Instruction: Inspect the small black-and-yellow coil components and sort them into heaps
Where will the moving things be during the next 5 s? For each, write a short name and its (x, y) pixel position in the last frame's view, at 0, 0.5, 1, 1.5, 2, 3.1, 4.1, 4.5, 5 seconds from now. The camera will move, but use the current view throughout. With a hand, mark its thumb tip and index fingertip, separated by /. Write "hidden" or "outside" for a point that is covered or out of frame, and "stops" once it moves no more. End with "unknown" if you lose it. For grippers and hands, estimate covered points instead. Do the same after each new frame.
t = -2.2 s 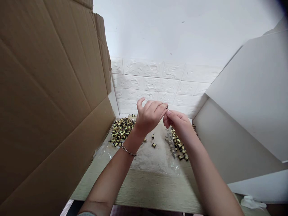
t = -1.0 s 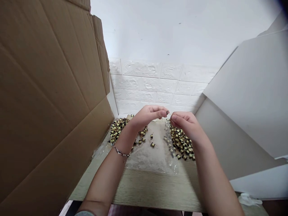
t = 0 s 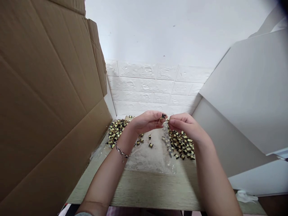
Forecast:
small black-and-yellow coil: (163, 117) (162, 115) (163, 114) (163, 113) (165, 115) (163, 112) (159, 109) (156, 106) (160, 110)
left hand: (164, 114)/(165, 120) (162, 113)/(164, 117) (164, 114)/(165, 117) (163, 110)/(165, 114) (165, 112)/(168, 116) (163, 110)/(165, 113) (158, 105)/(160, 109) (155, 102)/(159, 105) (160, 108)/(162, 110)
right hand: (169, 121)/(174, 132) (172, 112)/(171, 117) (168, 115)/(166, 117) (169, 112)/(166, 116) (173, 108)/(171, 112) (168, 109)/(166, 112) (166, 108)/(165, 114) (169, 109)/(167, 115) (166, 110)/(165, 110)

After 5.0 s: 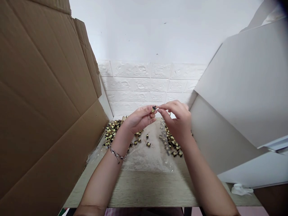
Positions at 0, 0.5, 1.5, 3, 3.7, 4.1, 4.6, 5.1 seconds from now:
left hand: (153, 107)/(156, 109) (155, 108)/(159, 110) (155, 109)/(158, 113) (157, 111)/(157, 108) stops
right hand: (160, 109)/(158, 109) (158, 110)/(157, 109) (158, 111)/(156, 112) (161, 110)/(159, 111) (165, 107)/(164, 108) (161, 105)/(158, 106) (161, 106)/(159, 107) (161, 107)/(160, 109)

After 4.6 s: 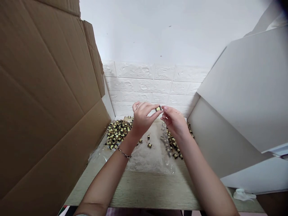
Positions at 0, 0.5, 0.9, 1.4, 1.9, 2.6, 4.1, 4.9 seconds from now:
small black-and-yellow coil: (158, 109) (159, 109) (160, 110) (160, 109) (159, 109) (160, 110) (164, 111) (165, 113)
left hand: (162, 111)/(159, 108) (162, 111)/(159, 109) (164, 112)/(161, 110) (163, 111)/(160, 109) (163, 111)/(159, 109) (164, 112)/(160, 110) (169, 114)/(165, 111) (169, 116)/(165, 112)
right hand: (164, 107)/(162, 108) (164, 109)/(163, 110) (168, 107)/(167, 112) (171, 106)/(171, 113) (167, 106)/(164, 108) (167, 106)/(166, 112) (169, 107)/(173, 116) (170, 108)/(173, 116)

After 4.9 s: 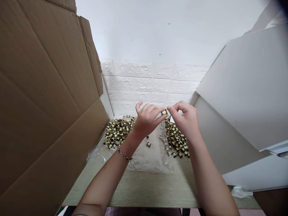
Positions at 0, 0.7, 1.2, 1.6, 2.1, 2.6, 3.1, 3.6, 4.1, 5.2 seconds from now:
small black-and-yellow coil: (164, 112) (155, 114) (160, 109) (161, 113) (161, 112) (161, 108) stops
left hand: (167, 115)/(164, 111) (158, 116)/(156, 117) (161, 109)/(163, 112) (161, 109)/(163, 114) (162, 111)/(163, 115) (163, 112)/(161, 111) (161, 110)/(159, 108) (161, 110)/(160, 108) (163, 109)/(159, 107) (160, 110)/(159, 107)
right hand: (169, 107)/(172, 115) (158, 114)/(158, 118) (163, 111)/(162, 109) (164, 111)/(163, 113) (165, 111)/(163, 114) (166, 112)/(163, 113) (167, 106)/(163, 117) (162, 111)/(161, 120) (164, 112)/(163, 121) (163, 110)/(161, 117)

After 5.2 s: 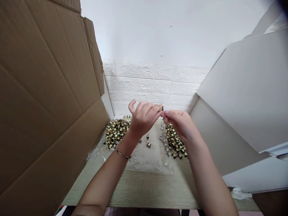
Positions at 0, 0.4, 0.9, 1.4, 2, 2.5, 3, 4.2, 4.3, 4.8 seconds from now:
small black-and-yellow coil: (162, 109) (162, 110) (159, 108) (160, 108) (161, 108) (161, 107) (162, 110) (164, 116) stops
left hand: (161, 111)/(161, 108) (161, 111)/(162, 109) (160, 110)/(159, 107) (163, 111)/(161, 107) (165, 111)/(163, 108) (162, 109)/(162, 109) (162, 109)/(163, 113) (164, 117)/(165, 119) stops
right hand: (165, 111)/(162, 118) (163, 111)/(160, 117) (163, 112)/(161, 118) (167, 112)/(167, 119) (169, 112)/(169, 118) (165, 110)/(163, 116) (167, 112)/(164, 117) (168, 116)/(167, 121) (168, 116)/(168, 121) (169, 117)/(170, 123)

